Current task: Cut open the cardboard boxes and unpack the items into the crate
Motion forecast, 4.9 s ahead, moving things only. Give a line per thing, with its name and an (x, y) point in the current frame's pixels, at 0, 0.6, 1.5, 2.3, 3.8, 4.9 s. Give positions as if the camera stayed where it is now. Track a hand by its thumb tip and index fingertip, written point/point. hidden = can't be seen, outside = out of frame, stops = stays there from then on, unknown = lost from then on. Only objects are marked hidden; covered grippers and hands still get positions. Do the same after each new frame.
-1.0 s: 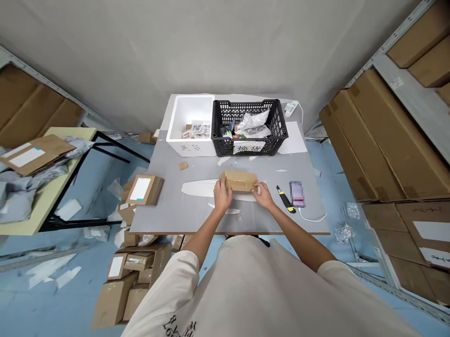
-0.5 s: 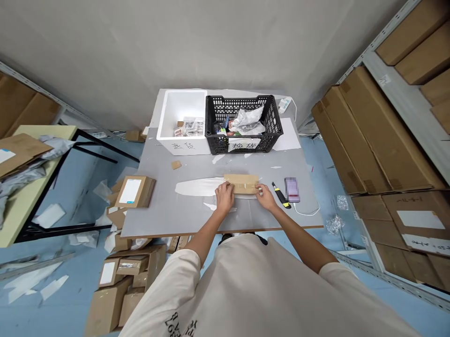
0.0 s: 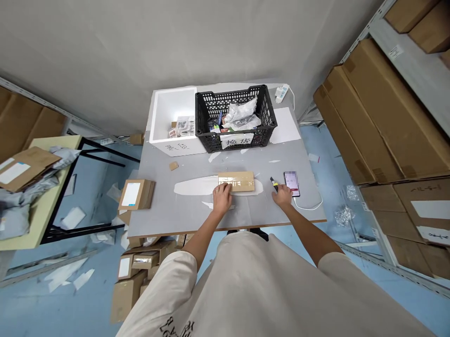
small taped cardboard box: (236, 182) (237, 181) (230, 182) stops
black and yellow utility knife: (276, 186) (277, 186) (228, 181) (223, 183) (222, 179) (228, 181)
right hand: (274, 192)/(277, 187) (279, 192)/(280, 189) (231, 182)/(231, 183) (225, 184)/(229, 186) (227, 180)/(232, 181) (230, 181)/(234, 182)

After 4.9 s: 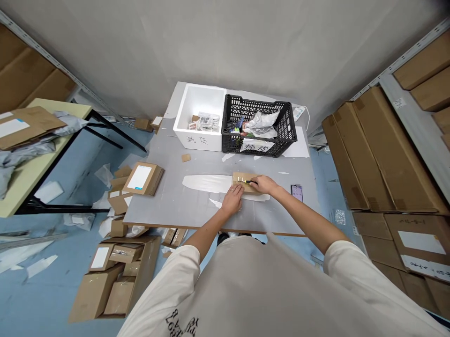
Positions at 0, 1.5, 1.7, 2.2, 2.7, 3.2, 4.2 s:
black and yellow utility knife: (252, 183) (282, 184) (290, 186) (289, 187) (280, 184) (283, 194) (279, 189)
left hand: (240, 200)/(246, 188) (242, 200)/(247, 187) (243, 198)/(248, 187) (259, 191)/(259, 183) (255, 192)/(259, 185) (256, 191)/(259, 184) (255, 180)/(258, 173)
right hand: (251, 183)/(253, 185) (281, 186)/(281, 187) (290, 187)/(290, 189) (289, 188)/(288, 190) (282, 186)/(279, 186) (279, 194)/(280, 197) (281, 193)/(276, 186)

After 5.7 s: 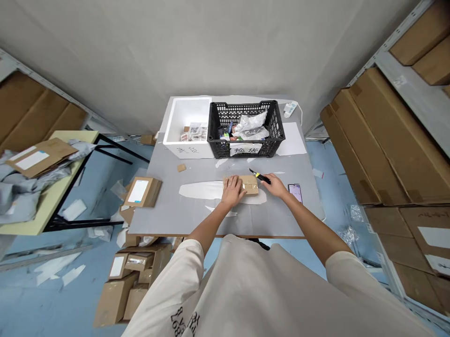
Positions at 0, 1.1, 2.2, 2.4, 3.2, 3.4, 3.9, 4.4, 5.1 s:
black and yellow utility knife: (262, 177) (257, 180) (265, 188) (260, 187) (268, 199) (269, 199) (264, 196) (261, 195) (260, 192)
left hand: (244, 190)/(243, 180) (244, 197)/(245, 179) (240, 199)/(245, 191) (240, 199)/(245, 191) (241, 198)/(245, 190) (241, 198)/(246, 189) (239, 189)/(244, 183) stops
right hand: (262, 181)/(261, 176) (258, 185)/(259, 183) (266, 191)/(263, 190) (261, 189)/(259, 188) (265, 201)/(266, 202) (266, 200)/(266, 201) (265, 198)/(260, 194) (263, 200)/(259, 192) (262, 196)/(260, 188)

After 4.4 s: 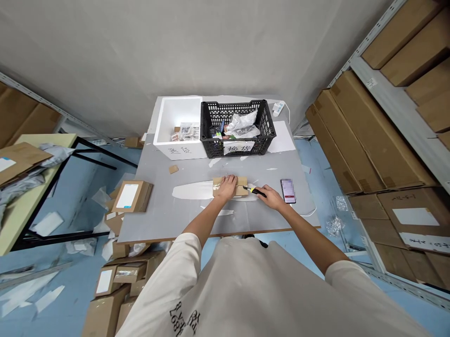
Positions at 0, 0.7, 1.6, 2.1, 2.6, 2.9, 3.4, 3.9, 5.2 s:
small taped cardboard box: (230, 186) (230, 187) (230, 190) (237, 195) (236, 187) (238, 194) (238, 187) stops
black and yellow utility knife: (257, 191) (256, 188) (247, 185) (256, 180) (253, 186) (258, 182) (253, 180) (236, 187) (233, 186)
left hand: (236, 186)/(239, 179) (234, 187)/(237, 181) (224, 201)/(217, 187) (227, 189)/(223, 183) (226, 199)/(219, 185) (225, 193)/(218, 183) (223, 199)/(228, 193) (223, 201)/(228, 193) (224, 198)/(228, 192)
right hand: (259, 195)/(254, 188) (258, 192)/(255, 185) (247, 189)/(247, 186) (255, 184)/(256, 182) (253, 191)/(254, 190) (257, 185)/(257, 183) (255, 182)/(252, 179) (235, 187)/(235, 188) (231, 187)/(236, 188)

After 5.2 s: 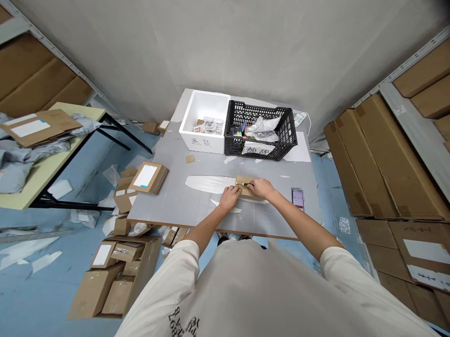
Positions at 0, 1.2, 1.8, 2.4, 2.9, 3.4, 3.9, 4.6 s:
black and yellow utility knife: (250, 185) (261, 187) (282, 190) (294, 189) (292, 190) (281, 189) (289, 198) (280, 196)
left hand: (238, 195)/(243, 190) (242, 194)/(243, 189) (243, 194)/(243, 189) (257, 196)/(258, 187) (259, 196)/(261, 190) (258, 197)/(261, 191) (261, 193)/(264, 184) (260, 186)/(262, 181)
right hand: (249, 185)/(252, 187) (261, 186)/(264, 189) (282, 191)/(283, 193) (296, 187)/(294, 193) (293, 192)/(291, 192) (283, 190)/(278, 189) (289, 197)/(286, 199) (284, 201)/(280, 194)

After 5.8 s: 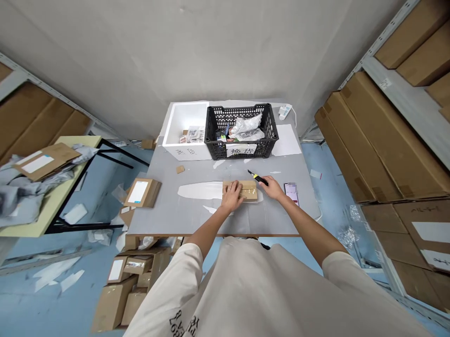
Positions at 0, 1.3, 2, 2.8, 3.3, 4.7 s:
black and yellow utility knife: (259, 179) (250, 179) (260, 185) (262, 185) (269, 192) (260, 192)
left hand: (244, 197)/(243, 185) (247, 203)/(244, 186) (241, 199)/(243, 189) (240, 197)/(245, 189) (243, 193)/(244, 184) (241, 187)/(243, 179)
right hand: (260, 182)/(259, 178) (249, 183)/(250, 181) (261, 186)/(261, 191) (261, 187)/(260, 187) (266, 192)/(266, 195) (262, 196)/(259, 188)

